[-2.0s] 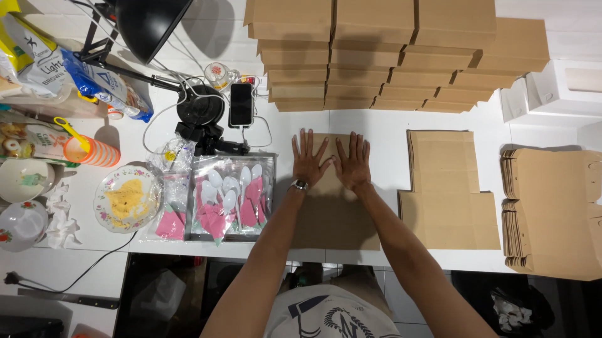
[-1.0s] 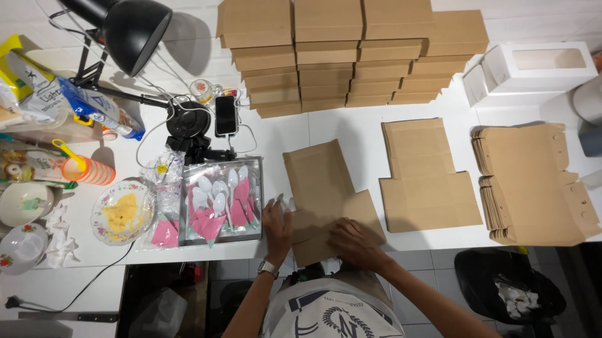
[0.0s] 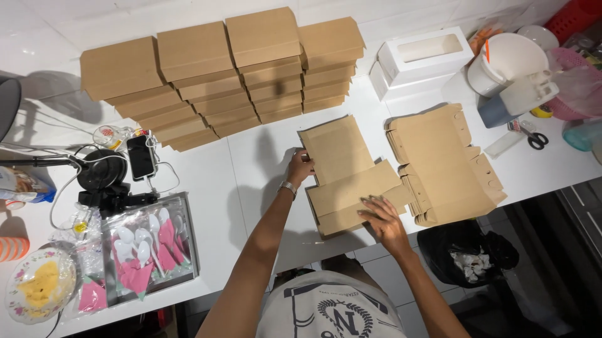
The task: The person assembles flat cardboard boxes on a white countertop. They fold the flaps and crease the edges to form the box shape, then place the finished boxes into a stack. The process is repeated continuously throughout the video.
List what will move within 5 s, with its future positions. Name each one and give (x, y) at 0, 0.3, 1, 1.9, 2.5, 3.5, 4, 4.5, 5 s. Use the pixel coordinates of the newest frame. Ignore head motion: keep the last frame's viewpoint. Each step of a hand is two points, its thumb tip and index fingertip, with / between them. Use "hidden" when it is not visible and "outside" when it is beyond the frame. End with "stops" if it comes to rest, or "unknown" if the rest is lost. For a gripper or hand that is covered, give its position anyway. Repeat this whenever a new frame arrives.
left hand: (314, 160)/(308, 151) (315, 162)/(309, 150) (334, 212)/(319, 194) (342, 155)/(329, 136) (340, 151)/(332, 134) (358, 215)/(342, 191) (353, 236)/(337, 201) (295, 147)/(282, 129) (267, 61)/(245, 39)
right hand: (365, 218)/(357, 216) (366, 222)/(359, 218) (373, 195)/(387, 177) (346, 147)/(351, 127) (341, 141)/(348, 123) (353, 219)/(361, 184) (369, 204)/(382, 181) (331, 135)/(333, 116) (282, 40)/(294, 26)

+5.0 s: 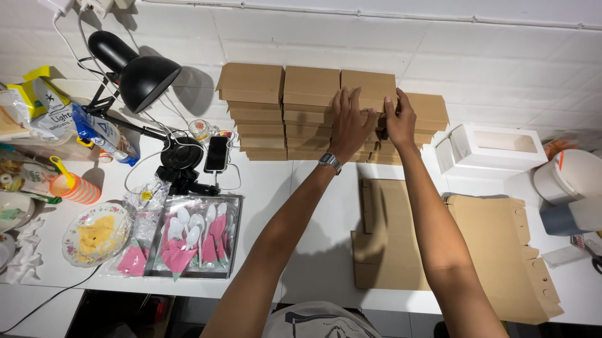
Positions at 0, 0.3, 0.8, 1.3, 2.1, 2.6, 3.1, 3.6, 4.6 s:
brown cardboard box: (368, 91) (373, 92) (317, 229) (299, 257) (300, 241) (299, 232) (302, 232) (304, 229) (299, 226)
left hand: (373, 109)/(360, 88) (379, 112)/(368, 89) (303, 242)/(294, 222) (270, 246)/(273, 250) (273, 258)/(278, 245) (295, 249)/(294, 233) (299, 235)/(300, 219) (306, 211)/(298, 193) (294, 256)/(287, 228)
right hand: (388, 97)/(399, 89) (396, 102)/(404, 92) (335, 241)/(341, 231) (327, 253)/(335, 240) (291, 271)/(297, 252) (295, 249)/(297, 234) (301, 232)/(306, 217) (303, 204)/(314, 193) (299, 258)/(312, 232)

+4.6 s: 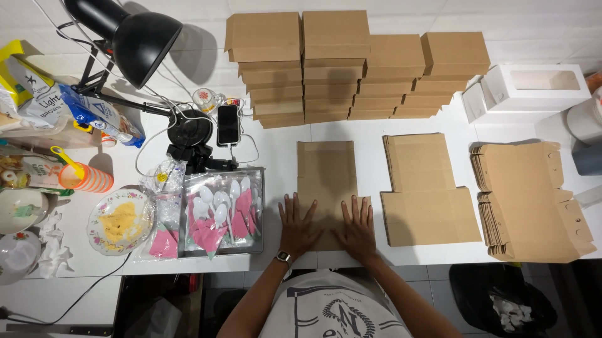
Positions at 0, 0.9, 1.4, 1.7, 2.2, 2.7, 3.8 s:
brown cardboard box: (328, 197) (325, 222) (348, 213) (409, 195) (416, 196) (421, 195) (414, 194)
left hand: (326, 228)/(316, 201) (298, 230)/(294, 220) (314, 189)/(312, 191) (383, 164)/(373, 157) (391, 169)/(386, 163) (397, 167)/(387, 158) (437, 198)/(430, 178)
right hand: (330, 230)/(342, 202) (340, 273)/(332, 252) (400, 238)/(384, 233) (461, 240)/(446, 233) (447, 240)/(438, 232) (452, 240)/(457, 225) (457, 191)/(464, 174)

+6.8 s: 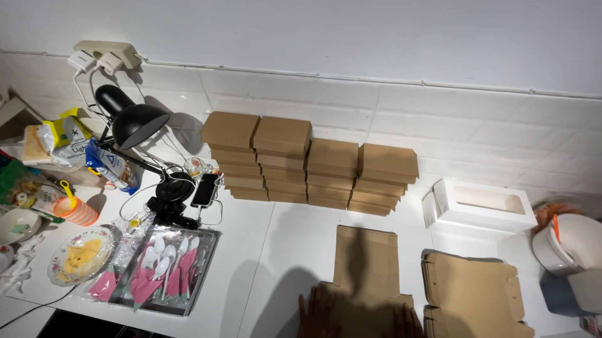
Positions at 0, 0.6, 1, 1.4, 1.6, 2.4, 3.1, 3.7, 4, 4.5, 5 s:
brown cardboard box: (282, 136) (282, 136) (280, 132) (279, 135) (277, 156) (248, 296) (260, 282) (257, 278) (258, 275) (266, 269) (260, 264)
left hand: (342, 323)/(333, 294) (266, 149)/(252, 137) (271, 146)/(260, 135) (271, 152)/(265, 139) (263, 175)/(249, 153) (222, 272)/(228, 266) (244, 321)/(251, 294) (265, 270)/(269, 254) (268, 265)/(268, 245) (277, 247)/(280, 236) (279, 245)/(280, 225)
right hand: (384, 326)/(397, 307) (320, 184)/(321, 170) (291, 149)/(299, 133) (294, 153)/(301, 134) (298, 180)/(307, 158) (286, 285)/(301, 282) (259, 315)/(269, 294) (262, 265)/(266, 249) (266, 258)/(283, 245) (277, 238)/(285, 228) (276, 235)/(285, 221)

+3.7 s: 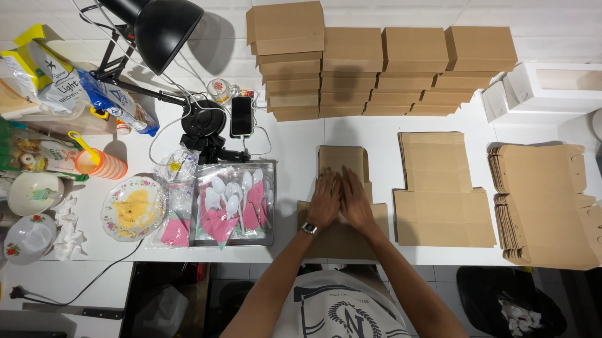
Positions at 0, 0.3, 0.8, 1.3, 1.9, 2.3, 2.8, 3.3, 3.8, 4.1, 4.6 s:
brown cardboard box: (342, 205) (341, 202) (344, 194) (343, 191) (343, 191) (343, 191) (343, 202) (349, 192) (447, 192) stops
left hand: (339, 195)/(339, 179) (339, 189)/(333, 170) (340, 170)/(340, 159) (344, 168)/(341, 147) (335, 202)/(326, 179) (340, 253)/(336, 217) (314, 217)/(310, 204) (305, 209)/(288, 192) (410, 160)/(410, 163) (421, 164)/(413, 163) (411, 167)/(408, 156)
right hand: (338, 192)/(338, 174) (338, 184)/(349, 168) (341, 162)/(345, 149) (342, 158)/(346, 142) (346, 197)/(356, 178) (344, 234)/(353, 210) (341, 267)/(336, 238) (381, 218)/(371, 218) (473, 248)/(465, 237) (457, 245)/(449, 237) (454, 248)/(451, 238)

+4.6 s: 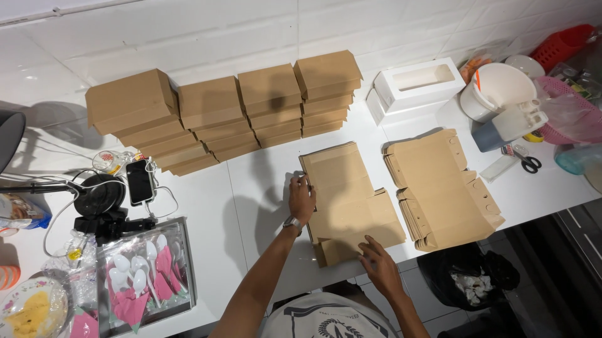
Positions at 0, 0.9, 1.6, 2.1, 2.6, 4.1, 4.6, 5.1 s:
brown cardboard box: (131, 101) (131, 101) (131, 101) (131, 101) (131, 101) (131, 101) (131, 101) (155, 166)
left hand: (313, 187)/(307, 177) (323, 230)/(300, 225) (345, 233)/(335, 213) (343, 207)/(336, 188) (339, 185)/(328, 171) (291, 224)/(265, 210) (97, 129)/(72, 132) (109, 194)/(91, 181)
right hand: (360, 258)/(358, 247) (381, 214)/(390, 196) (374, 219)/(378, 198) (357, 199)/(361, 181) (345, 179)/(349, 168) (363, 225)/(357, 209) (177, 145)/(177, 118) (159, 186)/(169, 150)

